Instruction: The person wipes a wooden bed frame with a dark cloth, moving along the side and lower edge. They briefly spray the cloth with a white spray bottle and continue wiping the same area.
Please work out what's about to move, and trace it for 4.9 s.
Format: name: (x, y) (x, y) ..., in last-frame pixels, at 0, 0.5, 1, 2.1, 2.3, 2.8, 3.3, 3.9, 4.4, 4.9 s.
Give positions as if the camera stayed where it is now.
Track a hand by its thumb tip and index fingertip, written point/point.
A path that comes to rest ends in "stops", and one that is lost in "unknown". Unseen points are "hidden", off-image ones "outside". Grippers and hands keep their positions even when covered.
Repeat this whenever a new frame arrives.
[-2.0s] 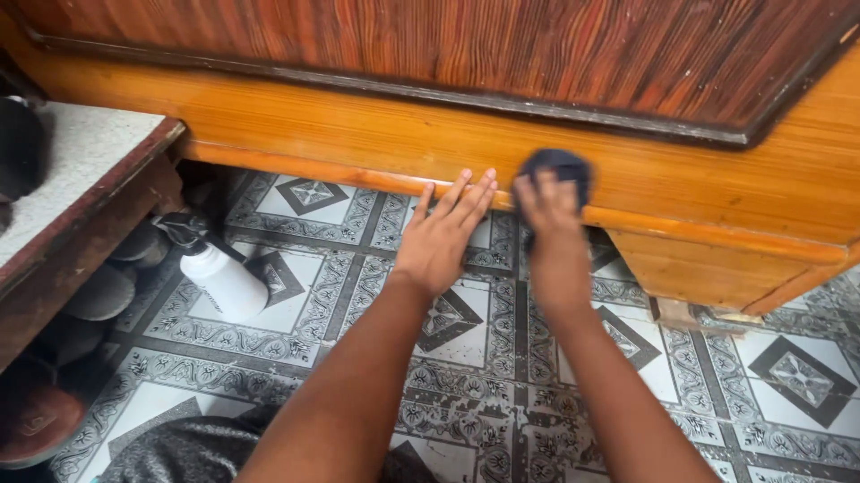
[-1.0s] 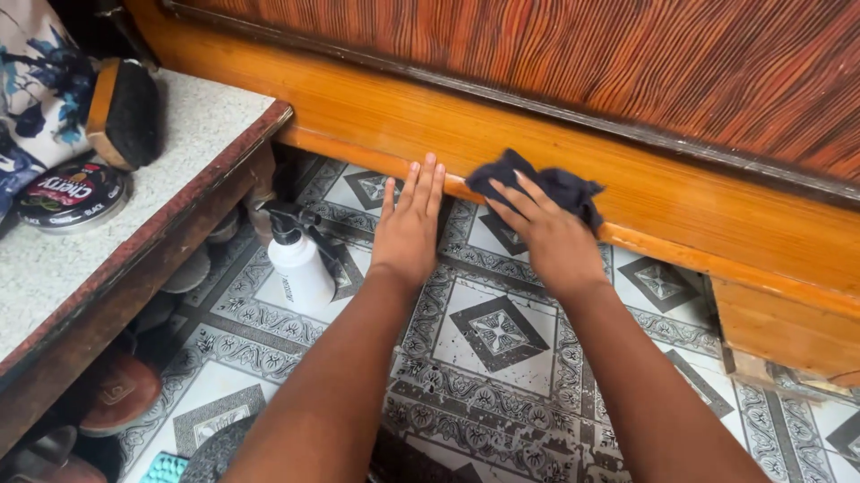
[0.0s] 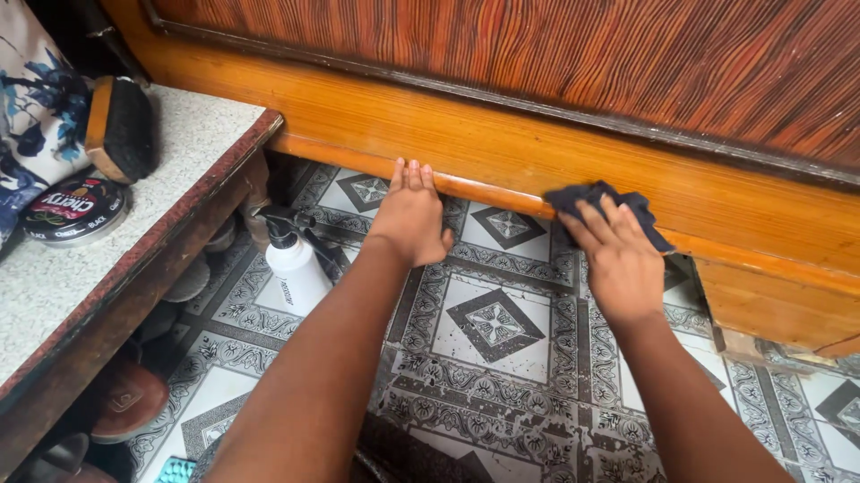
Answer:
dark navy cloth: (607, 212) (502, 190) (507, 186) (636, 191) (560, 171) (519, 201) (513, 196) (586, 222) (445, 146) (551, 178)
left hand: (446, 233)/(422, 169) (450, 240)/(419, 174) (452, 235)/(419, 164) (449, 221)/(421, 165) (448, 221)/(418, 165) (446, 225)/(418, 168) (444, 228)/(415, 169) (439, 230)/(419, 166) (434, 234)/(415, 170) (415, 227)/(419, 170)
right hand: (594, 237)/(564, 209) (496, 221)/(455, 185) (495, 214)/(463, 176) (589, 186)/(615, 139) (516, 181)/(515, 126) (520, 235)/(473, 206) (507, 224)/(484, 186) (615, 242)/(557, 218) (474, 187)/(439, 153) (563, 216)/(531, 181)

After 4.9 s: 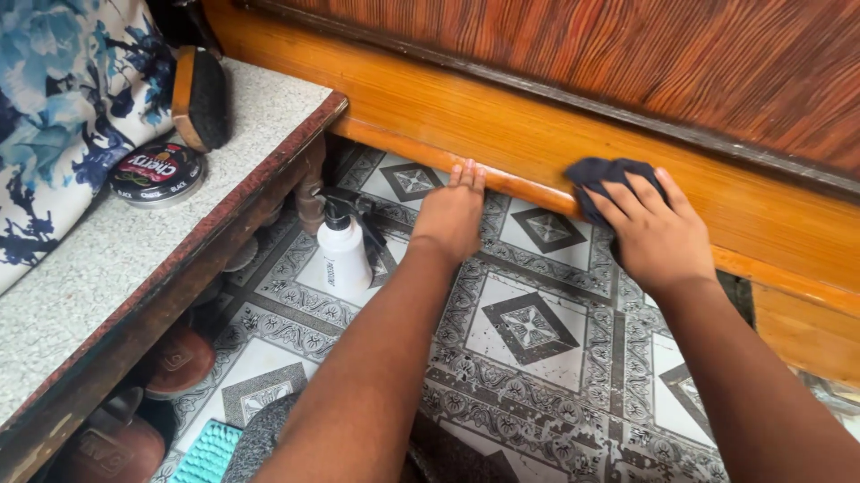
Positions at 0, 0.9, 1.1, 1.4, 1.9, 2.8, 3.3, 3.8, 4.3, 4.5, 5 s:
dark navy cloth: (614, 186) (585, 271) (573, 231) (488, 205) (425, 136) (504, 140) (490, 126) (550, 182) (525, 270) (530, 294) (517, 315)
left hand: (465, 221)/(476, 165) (551, 226)/(559, 243) (546, 220)/(551, 236) (479, 195)/(451, 204) (456, 139)/(419, 121) (541, 162)/(497, 115) (511, 114)/(458, 92) (553, 210)/(538, 173) (496, 226)/(509, 219) (408, 228)/(432, 222) (355, 261)/(346, 238)
right hand: (621, 226)/(592, 187) (580, 266)/(620, 230) (547, 278)/(570, 227) (525, 273)/(539, 216) (536, 239)/(538, 185) (577, 242)/(588, 186) (577, 237)/(596, 177) (576, 249)/(596, 177) (555, 292)/(560, 231) (558, 313)/(552, 254) (539, 340)/(527, 284)

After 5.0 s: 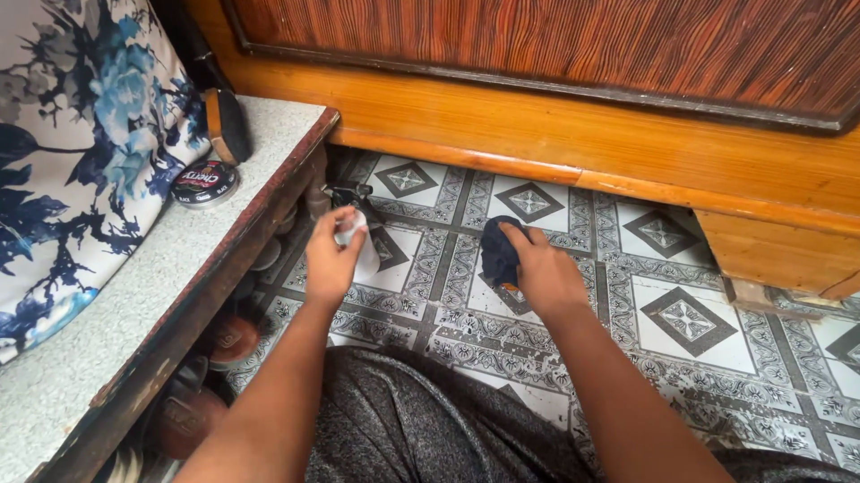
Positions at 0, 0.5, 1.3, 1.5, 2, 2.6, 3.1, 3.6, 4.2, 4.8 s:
dark navy cloth: (501, 252) (496, 259) (506, 254) (518, 257) (538, 280) (512, 280) (525, 296) (517, 303) stops
white spray bottle with black trigger: (360, 246) (354, 235) (367, 268) (375, 274) (433, 294) (386, 290) (391, 300) stops
left hand: (362, 226)/(352, 210) (347, 206)/(307, 192) (430, 248)/(402, 247) (430, 262)/(418, 258) (449, 257)/(451, 234) (453, 278)/(471, 265) (459, 303)/(478, 288) (462, 307)/(482, 289) (463, 310)/(478, 296) (462, 311)/(479, 296)
right hand: (523, 269)/(506, 224) (520, 278)/(502, 233) (524, 269)/(524, 222) (534, 272)/(540, 227) (544, 287)/(561, 263) (525, 282)/(527, 277) (538, 276)/(529, 279) (526, 285)/(526, 289) (521, 290)/(524, 287) (520, 290)/(528, 286)

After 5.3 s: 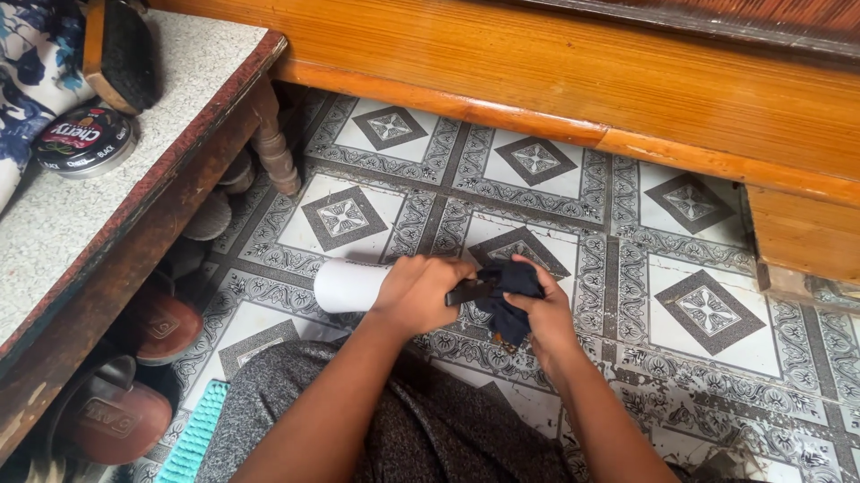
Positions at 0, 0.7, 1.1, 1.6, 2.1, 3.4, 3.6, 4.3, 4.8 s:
dark navy cloth: (509, 298) (512, 290) (508, 285) (510, 284) (507, 284) (526, 283) (519, 284) (515, 286) (509, 297)
right hand: (505, 296)/(514, 257) (536, 263)/(541, 260) (533, 269)/(535, 249) (535, 269)/(537, 249) (521, 272)/(523, 242) (546, 263)/(545, 271) (541, 261)/(539, 270) (537, 261)/(533, 254) (522, 292)/(515, 265)

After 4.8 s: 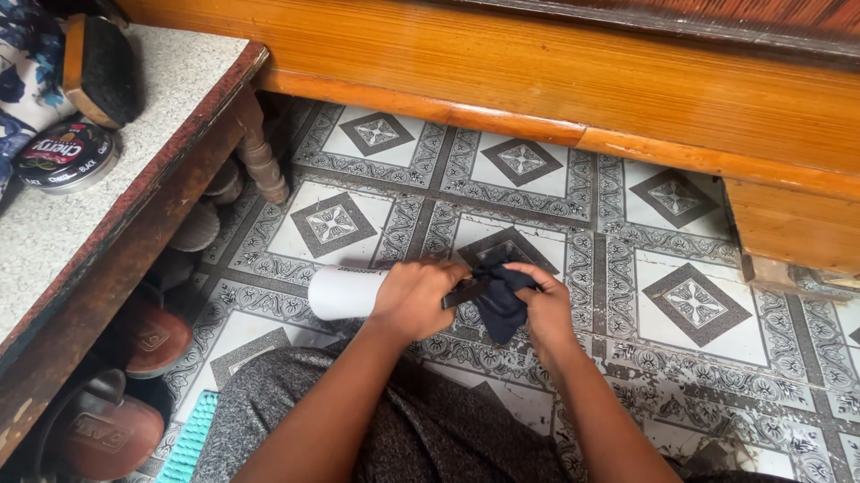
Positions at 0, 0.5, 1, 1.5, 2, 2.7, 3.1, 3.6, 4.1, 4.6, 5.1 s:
dark navy cloth: (501, 298) (495, 295) (494, 289) (493, 295) (493, 291) (495, 291) (492, 289) (491, 283) (507, 275) (516, 274) (549, 166)
white spray bottle with black trigger: (356, 294) (353, 296) (353, 296) (353, 297) (353, 295) (352, 297) (351, 296) (346, 296) (382, 270) (363, 255) (346, 197)
left hand: (444, 306)/(464, 278) (439, 303)/(459, 277) (442, 303)/(458, 280) (445, 295)/(460, 277) (444, 304)/(461, 283) (444, 299)/(457, 282) (439, 301)/(456, 278) (439, 284)/(450, 267) (391, 234)/(384, 211) (400, 251)/(322, 209) (419, 73)/(409, 32)
right hand: (514, 292)/(506, 266) (497, 307)/(493, 259) (497, 294)/(499, 255) (495, 298)/(488, 259) (498, 293)/(493, 250) (498, 288)/(505, 254) (493, 286)/(502, 256) (498, 280)/(505, 255) (522, 272)/(527, 261) (532, 273)/(534, 253) (576, 178)/(575, 142)

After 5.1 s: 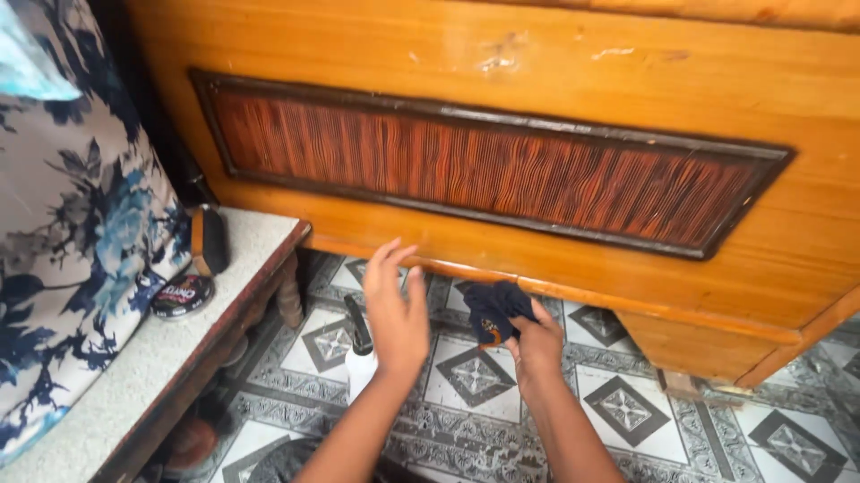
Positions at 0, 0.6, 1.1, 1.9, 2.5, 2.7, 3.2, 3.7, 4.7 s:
dark navy cloth: (494, 310) (534, 139) (554, 36) (590, 70) (584, 94) (630, 52) (773, 47) (785, 53) outside
left hand: (408, 273)/(403, 251) (493, 134)/(467, 92) (494, 68)/outside (492, 78)/(455, 6) (490, 77)/(455, 7) (489, 79)/(455, 10) (490, 80)/(458, 14) (639, 130)/(675, 23) (647, 173)/(688, 47)
right hand: (512, 319)/(511, 294) (559, 122)/(555, 101) (539, 78)/(520, 30) (562, 109)/(550, 69) (589, 137)/(548, 94) (614, 95)/(595, 37) (731, 76)/outside (766, 108)/(743, 41) outside/(832, 114)

